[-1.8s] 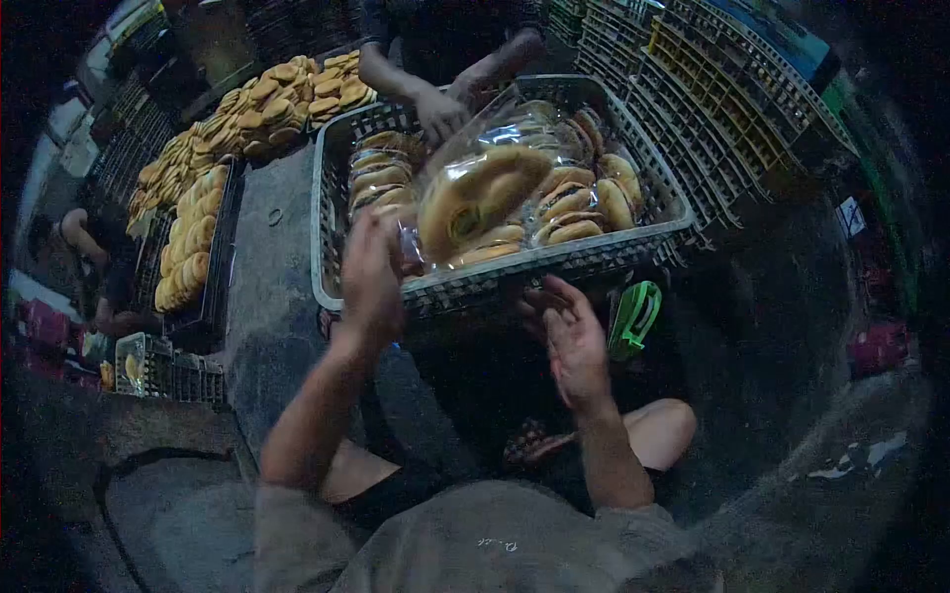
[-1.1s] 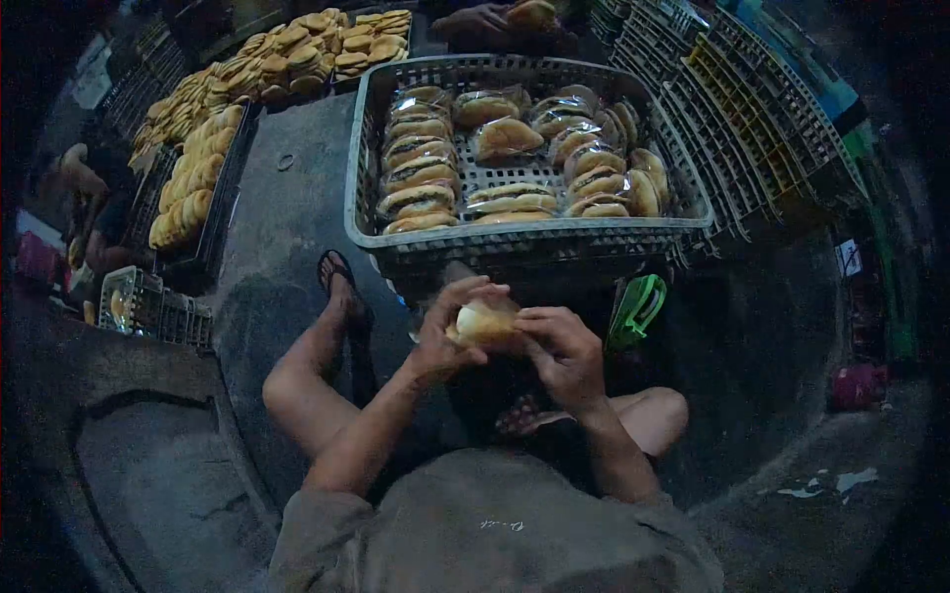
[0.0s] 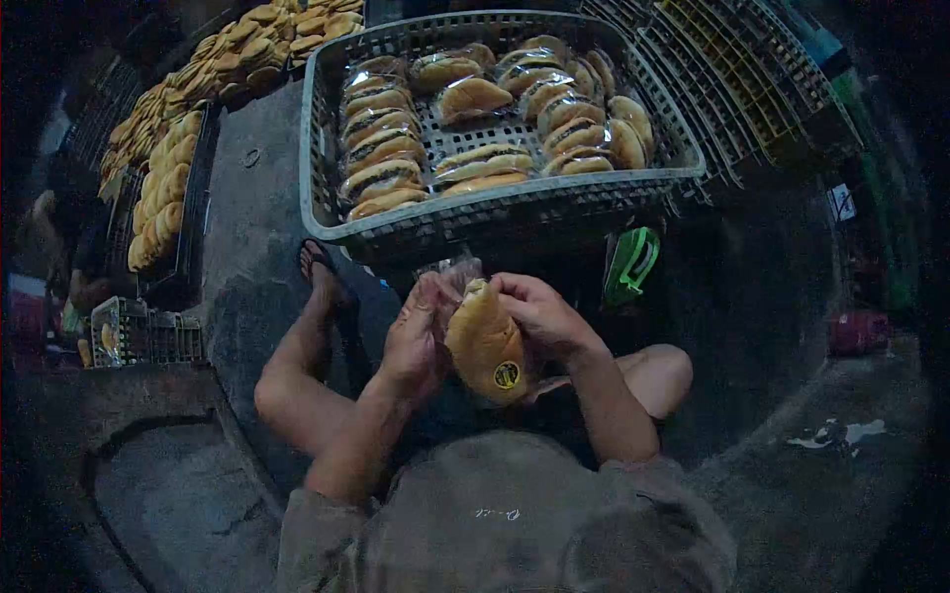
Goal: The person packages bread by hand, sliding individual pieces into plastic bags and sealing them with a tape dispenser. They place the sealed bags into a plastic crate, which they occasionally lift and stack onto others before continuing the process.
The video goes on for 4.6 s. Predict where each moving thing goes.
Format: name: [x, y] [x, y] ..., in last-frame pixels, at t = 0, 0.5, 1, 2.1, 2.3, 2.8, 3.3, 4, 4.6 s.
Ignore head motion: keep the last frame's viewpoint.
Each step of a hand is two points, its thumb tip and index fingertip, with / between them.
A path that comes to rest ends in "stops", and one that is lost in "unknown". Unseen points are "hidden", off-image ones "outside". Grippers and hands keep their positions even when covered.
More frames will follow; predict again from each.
bagged bread bun: [487, 344] [458, 339] [465, 349] [488, 361] [487, 365] [492, 407] [500, 387] [511, 361] [493, 363]
left hand: [422, 275]/[454, 291] [404, 286]/[422, 272] [445, 312]/[449, 316] [479, 351]/[473, 350] [483, 364]/[474, 356] [486, 397]/[486, 394] [503, 399]/[494, 370] [520, 375]/[509, 342] [494, 370]/[497, 353]
right hand: [490, 293]/[487, 304] [495, 309]/[485, 308] [482, 346]/[475, 333] [499, 350]/[499, 335] [499, 364]/[498, 350] [499, 398]/[498, 401] [561, 325]/[567, 313] [628, 302]/[624, 299] [510, 351]/[505, 350]

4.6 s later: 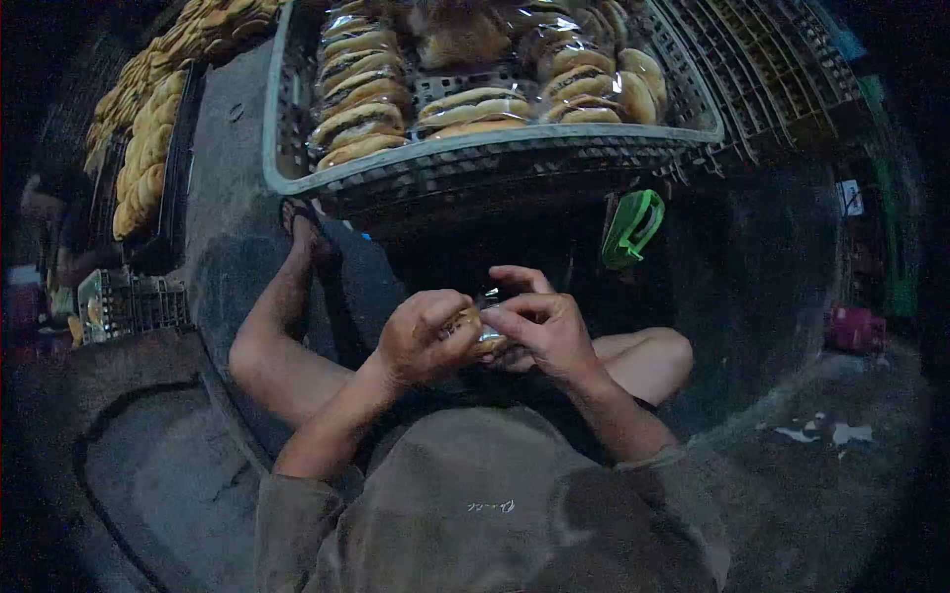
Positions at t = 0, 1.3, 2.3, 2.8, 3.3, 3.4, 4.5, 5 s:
bagged bread bun: [475, 332] [467, 56] [486, 86] stops
stack of grey and yellow bread crates: [757, 82] [757, 82] [757, 82] [757, 82] [757, 82] [757, 82] [757, 82] [763, 122]
left hand: [475, 340]/[478, 324] [443, 204]/[431, 159] [446, 98]/[436, 74] [486, 294]/[489, 271] [586, 286]/[596, 266] [584, 277]/[583, 262] [785, 212]/[765, 175] [836, 68]/[816, 65]
right hand: [493, 322]/[488, 320] [503, 58]/[507, 23] [687, 231]/[684, 214] [646, 329]/[648, 315] [784, 142]/[800, 137] [797, 121]/[836, 139] [872, 182]/[876, 199] [839, 165]/[832, 167]

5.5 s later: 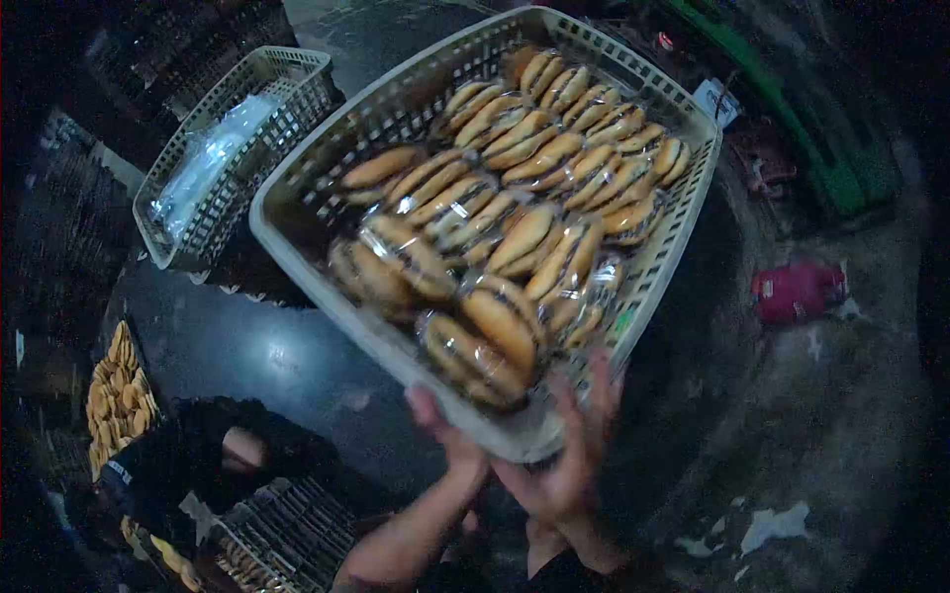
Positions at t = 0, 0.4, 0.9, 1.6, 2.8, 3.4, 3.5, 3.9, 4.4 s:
stack of grey and yellow bread crates: [497, 237] [516, 40] [519, 18] stops
left hand: [423, 388]/[429, 347] [544, 174]/[522, 177] [512, 536]/[503, 538] outside outside outside outside outside outside
right hand: [530, 425]/[574, 349] [568, 41]/[587, 25] [492, 384]/[491, 364] [544, 547]/[542, 531] outside [377, 575]/[381, 572] [379, 569]/[383, 565] [400, 573]/[402, 566] outside

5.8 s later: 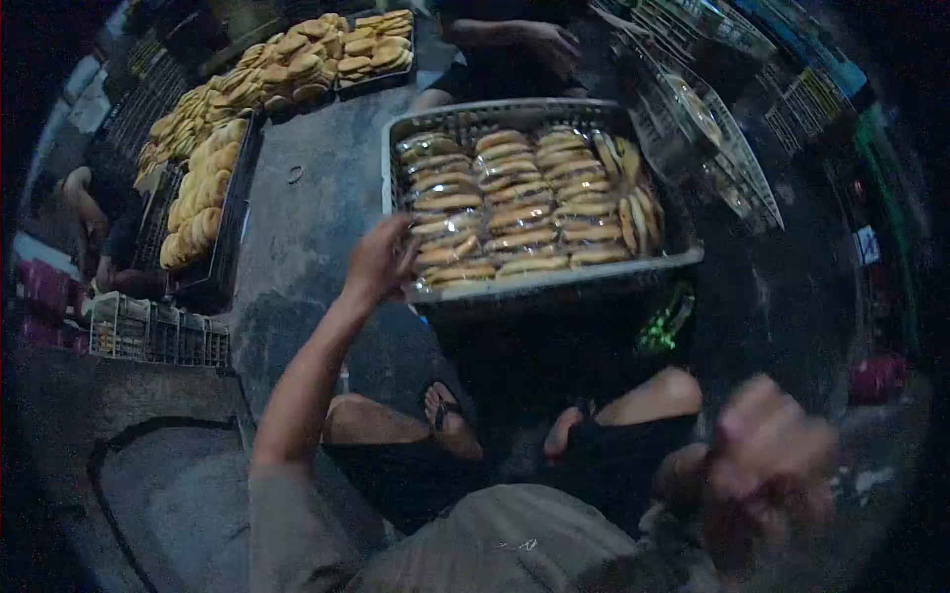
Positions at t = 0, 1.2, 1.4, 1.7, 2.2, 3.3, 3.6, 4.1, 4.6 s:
bagged bread bun: hidden [533, 248] [524, 301] [517, 326] [522, 357] [534, 378] [520, 377] [528, 385] [529, 409]
left hand: [418, 239]/[414, 220] [496, 327]/[474, 281] [510, 347]/[497, 287] [507, 356]/[492, 294] [523, 361]/[512, 315] [467, 318]/[509, 328] [479, 332]/[512, 320] [527, 362]/[512, 352] [527, 371]/[533, 386]
right hand: [723, 503]/[747, 463] [540, 272]/[551, 237] [544, 323]/[560, 268] [559, 336]/[561, 322] [559, 335]/[559, 317] [545, 339]/[544, 355] [536, 350]/[530, 353] [534, 389]/[531, 365] [545, 410]/[539, 402]

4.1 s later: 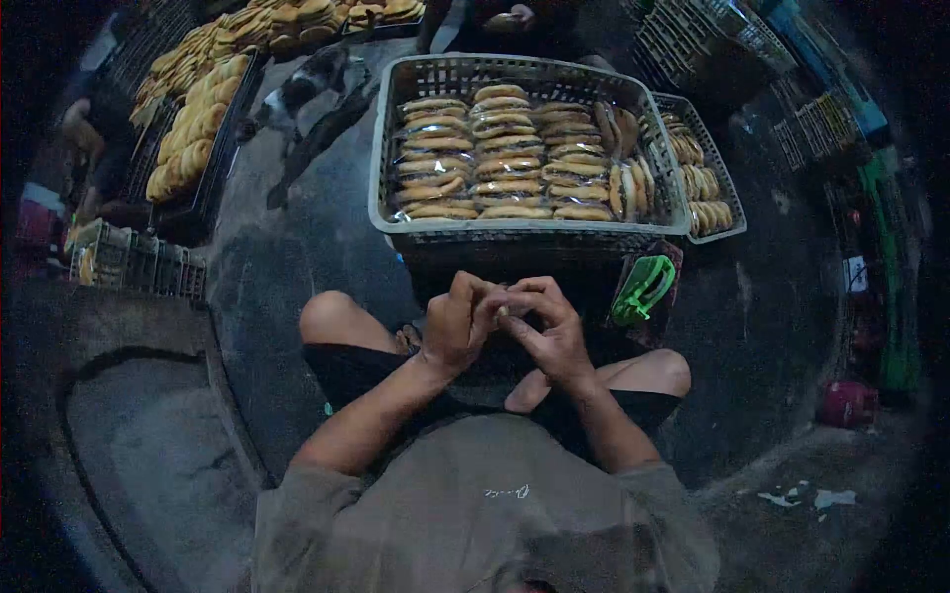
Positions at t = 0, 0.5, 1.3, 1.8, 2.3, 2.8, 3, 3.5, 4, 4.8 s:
bagged bread bun: [497, 319] [499, 345] [503, 345] [499, 373] [510, 392] [503, 367] [501, 363] [503, 346] [478, 344] [444, 283]
left hand: [498, 293]/[485, 283] [498, 304]/[502, 323] [496, 336]/[492, 327] [484, 367]/[484, 361] [520, 396]/[518, 368] [519, 368]/[515, 341] [518, 359]/[515, 335] [523, 348]/[520, 319] [490, 365]/[482, 336] [393, 245]/[398, 244]
right hand: [503, 324]/[503, 299] [512, 348]/[507, 337] [510, 329]/[514, 318] [503, 372]/[508, 364] [535, 362]/[529, 362] [647, 303]/[644, 309] [648, 298]/[640, 303] [620, 320]/[618, 327] [492, 331]/[490, 327] [439, 331]/[430, 297]

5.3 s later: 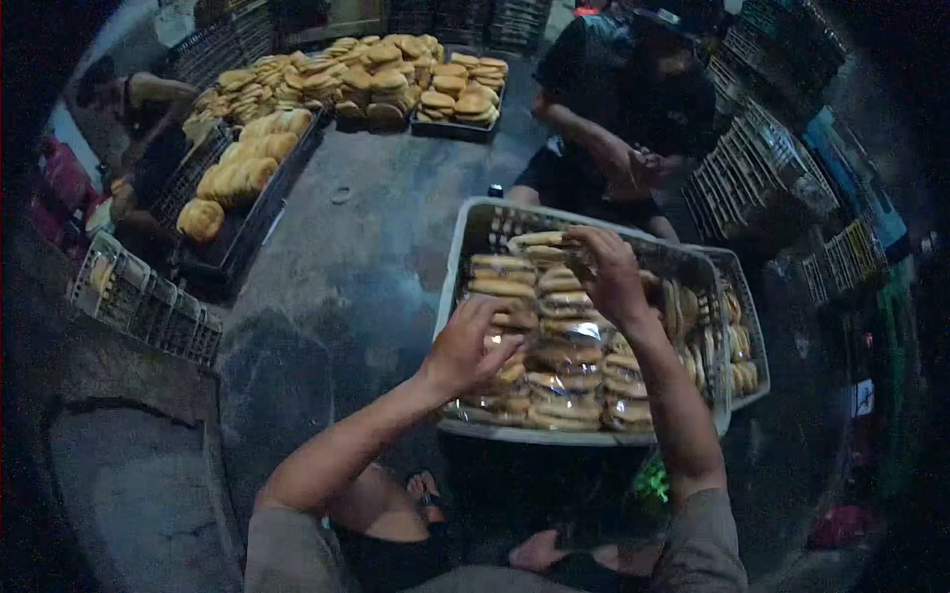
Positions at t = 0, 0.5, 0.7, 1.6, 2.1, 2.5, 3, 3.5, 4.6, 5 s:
bagged bread bun: [546, 245] [509, 252] stops
bagged bread bun: hidden hidden hidden [523, 537] [537, 544] [534, 566] [515, 577] [504, 583] [526, 589] [538, 586]
left hand: [517, 337]/[506, 303] [487, 269]/[490, 254] [498, 256]/[493, 249] [520, 557]/[525, 483] [487, 490]/[526, 488] [499, 500]/[537, 522] [491, 538]/[512, 494] [518, 566]/[512, 555] [526, 585]/[521, 577] [529, 579]/[534, 569]
right hand: [573, 261]/[571, 238] [534, 240]/[537, 223] [581, 287]/[583, 277] [569, 547]/[575, 535] [595, 517]/[586, 518] [563, 523]/[550, 537] [555, 532]/[547, 521] [525, 576]/[525, 572] [536, 587]/[542, 576] [547, 570]/[549, 574]

